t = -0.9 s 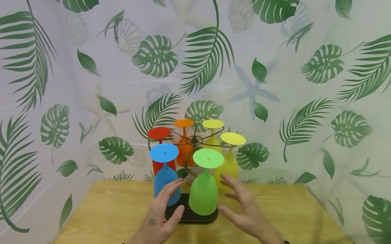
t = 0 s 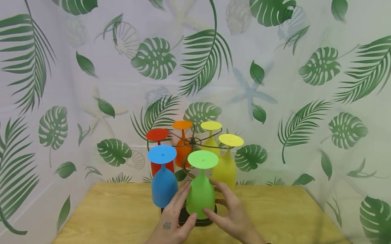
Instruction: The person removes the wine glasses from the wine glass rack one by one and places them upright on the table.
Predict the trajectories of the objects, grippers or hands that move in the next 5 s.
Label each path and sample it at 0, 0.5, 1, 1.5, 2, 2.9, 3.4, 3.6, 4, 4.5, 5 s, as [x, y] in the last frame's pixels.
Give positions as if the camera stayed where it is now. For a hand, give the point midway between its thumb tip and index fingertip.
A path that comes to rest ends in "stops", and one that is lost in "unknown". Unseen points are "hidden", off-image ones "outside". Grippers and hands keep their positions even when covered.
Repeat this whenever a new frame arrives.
green plastic wine glass: [201, 188] [199, 187] [199, 184] [203, 181] [208, 179] [216, 184] [218, 188] [218, 191] [218, 197] [218, 204] [217, 206]
left hand: [201, 191] [199, 188] [199, 185] [203, 183] [209, 180] [215, 185] [215, 191] [217, 193] [221, 197] [222, 202] [222, 202]
right hand: [211, 187] [208, 185] [207, 183] [211, 180] [216, 179] [223, 184] [224, 190] [225, 193] [228, 199] [228, 203] [228, 204]

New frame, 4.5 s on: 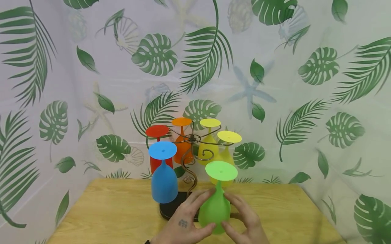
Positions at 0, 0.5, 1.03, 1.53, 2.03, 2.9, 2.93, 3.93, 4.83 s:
green plastic wine glass: [216, 201] [215, 203] [213, 204] [210, 204] [210, 208] [214, 212] [214, 212] [218, 213] [219, 209]
left hand: [221, 198] [221, 199] [218, 196] [216, 194] [214, 194] [218, 204] [217, 206] unknown
right hand: [226, 199] [226, 200] [229, 197] [220, 207] [219, 212] [221, 212] [221, 212] [220, 208] [224, 199]

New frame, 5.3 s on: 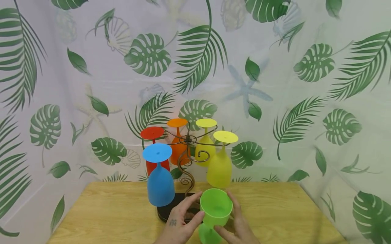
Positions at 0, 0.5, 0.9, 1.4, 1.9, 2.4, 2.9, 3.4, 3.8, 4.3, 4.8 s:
left hand: [210, 193] [210, 195] [211, 197] [210, 197] [210, 199] [201, 200] [178, 193] [167, 182] [163, 174] stops
right hand: [224, 200] [225, 202] [225, 203] [225, 202] [226, 200] [232, 199] [229, 194] [196, 188] [178, 183] [177, 182] [173, 182]

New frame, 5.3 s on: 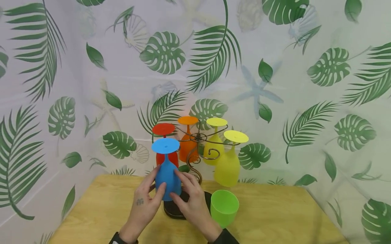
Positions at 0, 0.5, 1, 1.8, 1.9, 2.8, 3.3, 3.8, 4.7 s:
blue plastic wine glass: [167, 172] [168, 170] [174, 169] [180, 169] [180, 169] [184, 170] [183, 173] [181, 178] [184, 195]
left hand: [173, 169] [174, 167] [179, 165] [185, 165] [185, 165] [190, 167] [189, 170] [186, 175] [187, 188]
right hand: [180, 176] [180, 174] [185, 173] [191, 174] [191, 174] [195, 175] [195, 180] [193, 185] [203, 199]

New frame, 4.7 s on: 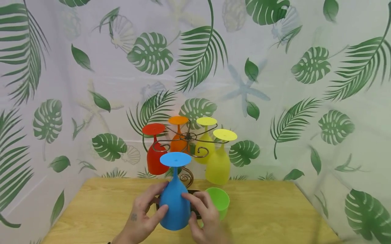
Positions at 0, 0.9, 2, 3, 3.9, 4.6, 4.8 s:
blue plastic wine glass: [175, 194] [187, 206] [210, 207] [243, 201] [246, 200] [243, 206] [242, 208]
left hand: [178, 187] [187, 191] [208, 187] [228, 189] [237, 196] [237, 201] [237, 204]
right hand: [193, 197] [199, 201] [213, 210] [244, 192] [248, 190] [245, 195] [244, 198]

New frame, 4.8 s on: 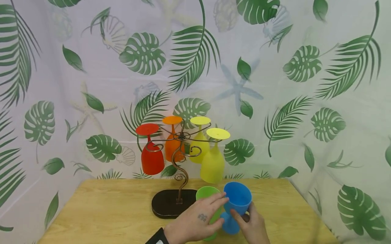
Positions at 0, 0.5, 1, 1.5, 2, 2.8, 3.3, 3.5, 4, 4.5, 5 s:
left hand: [231, 202] [230, 204] [230, 207] [228, 200] [215, 180] [211, 163] [214, 162] [216, 162] [216, 165] [214, 166] [210, 165]
right hand: [239, 196] [237, 199] [237, 198] [247, 195] [253, 179] [229, 159] [221, 158] [221, 158] [221, 161] [220, 162] [216, 160]

